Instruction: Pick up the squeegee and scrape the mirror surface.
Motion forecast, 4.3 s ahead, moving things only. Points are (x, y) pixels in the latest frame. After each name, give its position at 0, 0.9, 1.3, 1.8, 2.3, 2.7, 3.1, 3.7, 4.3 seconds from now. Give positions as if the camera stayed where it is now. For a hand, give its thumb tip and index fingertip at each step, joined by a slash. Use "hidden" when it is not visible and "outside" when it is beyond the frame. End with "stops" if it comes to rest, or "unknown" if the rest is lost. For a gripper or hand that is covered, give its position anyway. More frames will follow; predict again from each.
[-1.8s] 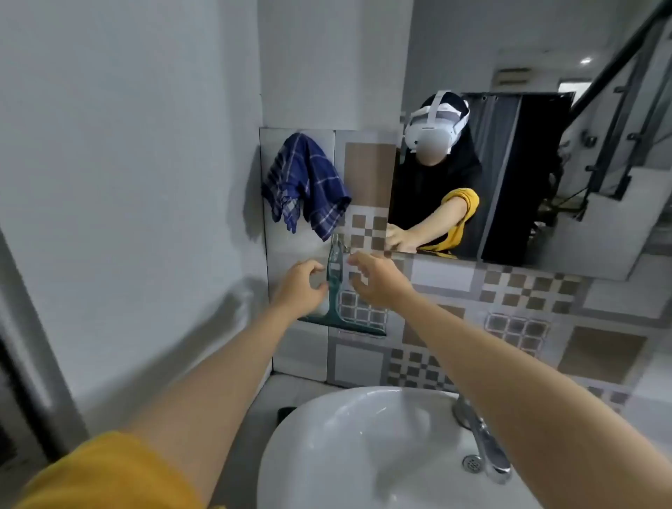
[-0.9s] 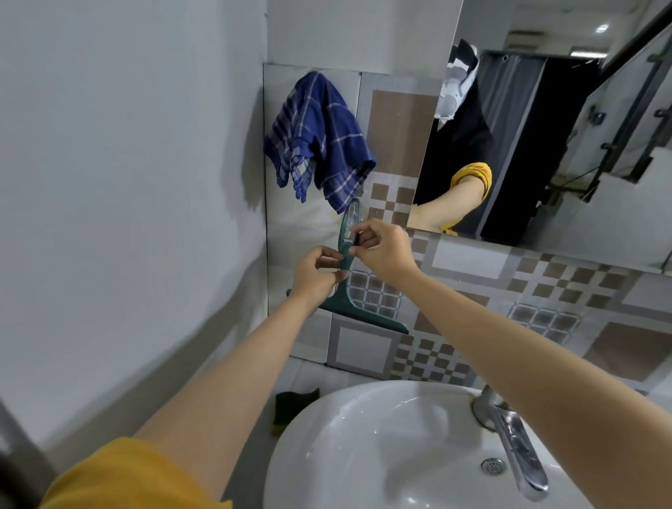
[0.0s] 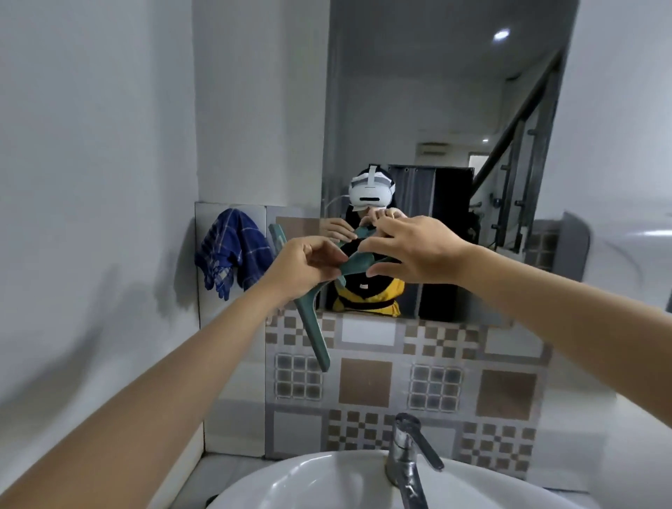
teal squeegee: (315, 283) (351, 29) (350, 40) (436, 33) (488, 38) (499, 41) (564, 40) (533, 83) (402, 106)
left hand: (340, 276)/(346, 261) (328, 195)/(320, 137) (326, 204)/(322, 144) (324, 203)/(325, 143) (325, 205)/(327, 142) (324, 206)/(326, 143) (321, 207)/(324, 145) (316, 208)/(321, 146) (323, 204)/(322, 146)
right hand: (368, 272)/(360, 249) (384, 17)/(375, 2) (387, 28)/(378, 16) (480, 33)/(472, 19) (529, 45)/(522, 33) (543, 47)/(536, 34) (606, 52)/(607, 40) (519, 106)/(527, 107) (388, 116)/(394, 122)

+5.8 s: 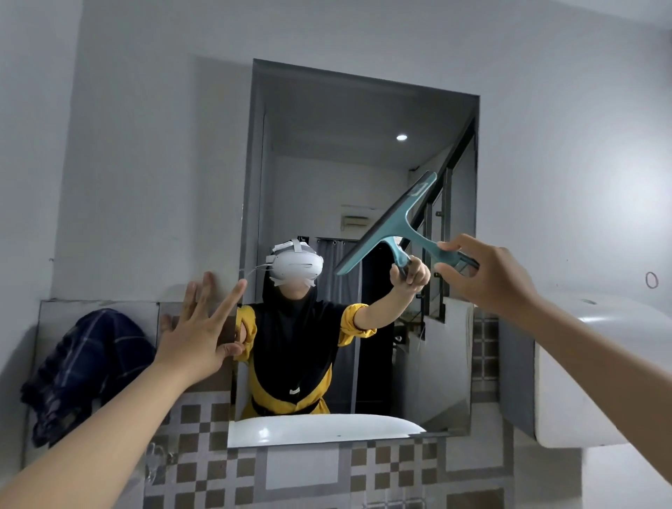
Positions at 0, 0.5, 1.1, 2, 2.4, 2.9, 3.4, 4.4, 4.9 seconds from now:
teal squeegee: (405, 231) (434, 251) (429, 278) (371, 300) (297, 318) (276, 341) (308, 325) (430, 355) (442, 310)
left hand: (245, 344)/(239, 279) (244, 344)/(239, 278) (245, 340)/(237, 279) (239, 403)/(236, 313) (241, 395)/(234, 313) (232, 441)/(228, 354) (234, 434)/(232, 371) (229, 430)/(228, 370) (227, 434)/(228, 372)
right hand: (437, 266)/(440, 250) (460, 293)/(465, 277) (431, 316)/(441, 311) (355, 310)/(364, 316) (277, 335)/(290, 340) (258, 385)/(277, 371) (335, 384)/(341, 359) (467, 406)/(470, 377) (445, 345)/(458, 337)

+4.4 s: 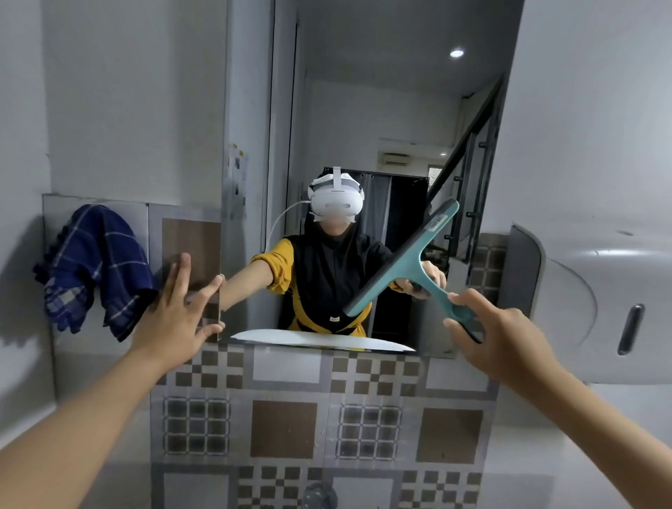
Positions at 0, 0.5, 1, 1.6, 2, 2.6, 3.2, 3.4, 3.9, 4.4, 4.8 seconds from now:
teal squeegee: (417, 275) (429, 223) (419, 233) (391, 296) (326, 297) (264, 293) (242, 308) (255, 313) (304, 334) (398, 356) (398, 364)
left hand: (219, 326)/(217, 274) (218, 330)/(218, 277) (219, 331)/(221, 279) (221, 330)/(221, 279) (221, 322)/(220, 274) (222, 346)/(218, 285) (207, 343)/(195, 280) (205, 345)/(195, 281) stops
right hand: (448, 328)/(455, 300) (427, 261)/(443, 254) (419, 284)/(434, 276) (383, 326)/(396, 330) (324, 303)/(333, 311) (264, 312)/(275, 318) (244, 364)/(259, 350) (266, 375)/(277, 359) (334, 389)/(340, 361) (425, 427)/(431, 400) (415, 428)/(424, 409)

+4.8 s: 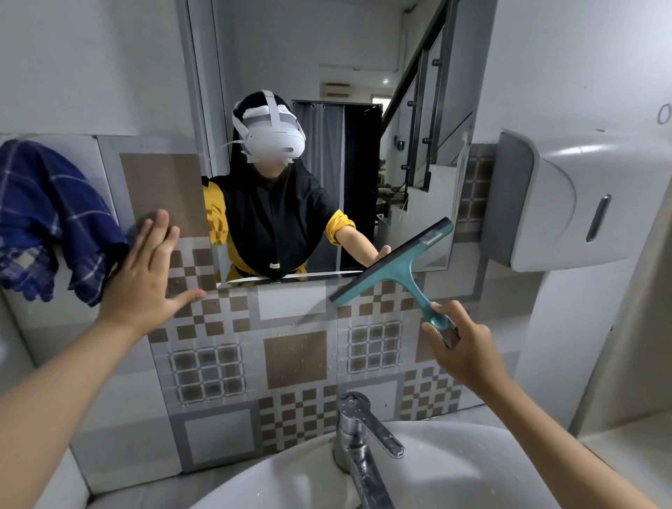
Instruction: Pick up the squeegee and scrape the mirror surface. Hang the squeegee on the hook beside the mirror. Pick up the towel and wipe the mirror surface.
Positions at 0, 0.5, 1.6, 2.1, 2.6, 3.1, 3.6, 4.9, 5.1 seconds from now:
teal squeegee: (406, 279) (421, 322) (204, 345) (159, 354) (164, 378) (173, 401) (170, 379) stops
blue plaid towel: (52, 215) (52, 215) (52, 215) (52, 215) (52, 215) (52, 215) (52, 215) (205, 209) (294, 192)
left hand: (204, 297)/(175, 226) (203, 297)/(174, 228) (209, 326)/(203, 321) (133, 321)/(129, 297) (134, 350)/(127, 338) (143, 377)/(141, 366) (56, 268)/(24, 237) (129, 142)/(132, 96) (257, 100)/(261, 58)
right hand: (425, 332)/(432, 315) (428, 366)/(435, 357) (229, 323)/(240, 250) (140, 270)/(162, 203) (136, 310)/(144, 260) (140, 339)/(148, 290) (71, 194)/(79, 181) (222, 149)/(203, 100) (336, 151)/(335, 102)

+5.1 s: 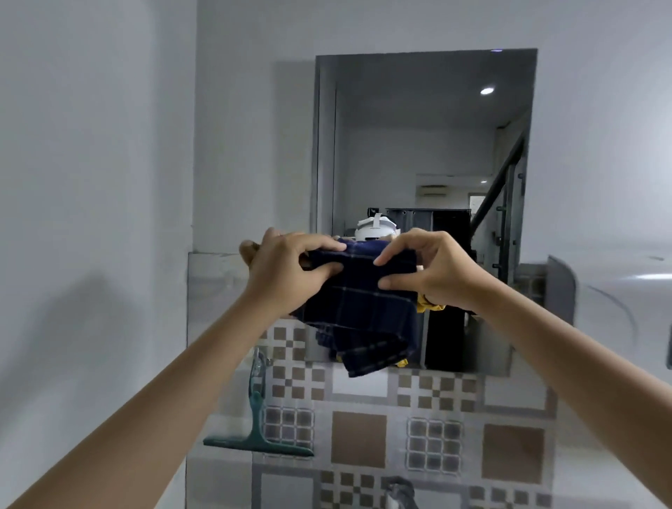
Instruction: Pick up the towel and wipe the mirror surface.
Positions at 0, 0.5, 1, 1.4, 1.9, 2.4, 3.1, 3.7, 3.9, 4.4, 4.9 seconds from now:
blue plaid towel: (359, 302) (478, 309) (551, 196) (531, 87) (485, 76) (340, 88) (464, 122) (494, 177) (467, 185) (351, 171) (374, 194)
left hand: (341, 259)/(345, 241) (461, 251)/(468, 235) (488, 195)/(460, 189) (364, 232)/(335, 169) (318, 271)/(314, 195) (318, 276)/(311, 196) (316, 251)/(310, 177) (321, 263)/(316, 189) (321, 265)/(314, 197) (315, 290)/(310, 233) (315, 292)/(309, 234)
right hand: (380, 285)/(378, 264) (516, 285)/(508, 272) (564, 164)/(583, 127) (499, 88)/(524, 31) (440, 83)/(462, 39) (306, 111)/(301, 76) (424, 143)/(425, 107) (453, 181)/(471, 148) (425, 187)/(445, 155) (314, 188)/(318, 155) (350, 226)/(341, 196)

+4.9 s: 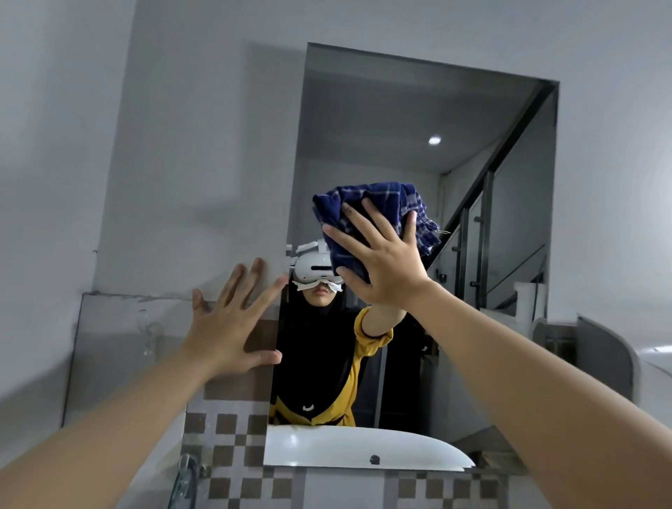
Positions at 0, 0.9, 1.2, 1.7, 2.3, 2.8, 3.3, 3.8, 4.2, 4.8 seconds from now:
blue plaid towel: (376, 226) (490, 281) (410, 269) (337, 261) (470, 298) (504, 330) (373, 323) (344, 339) (471, 359) (477, 393)
left hand: (285, 359)/(281, 274) (284, 404)/(283, 323) (283, 409)/(283, 324) (286, 407)/(278, 325) (283, 411)/(282, 327) (278, 414)/(279, 326) (283, 431)/(270, 345) (280, 450)/(267, 363) stops
right hand: (340, 266)/(330, 224) (436, 278)/(460, 245) (351, 281)/(368, 241) (290, 296)/(286, 251) (431, 335)/(424, 294) (450, 334)/(471, 300) (316, 340)/(332, 299) (316, 381)/(300, 346) (438, 391)/(430, 354) (425, 389)/(450, 360)

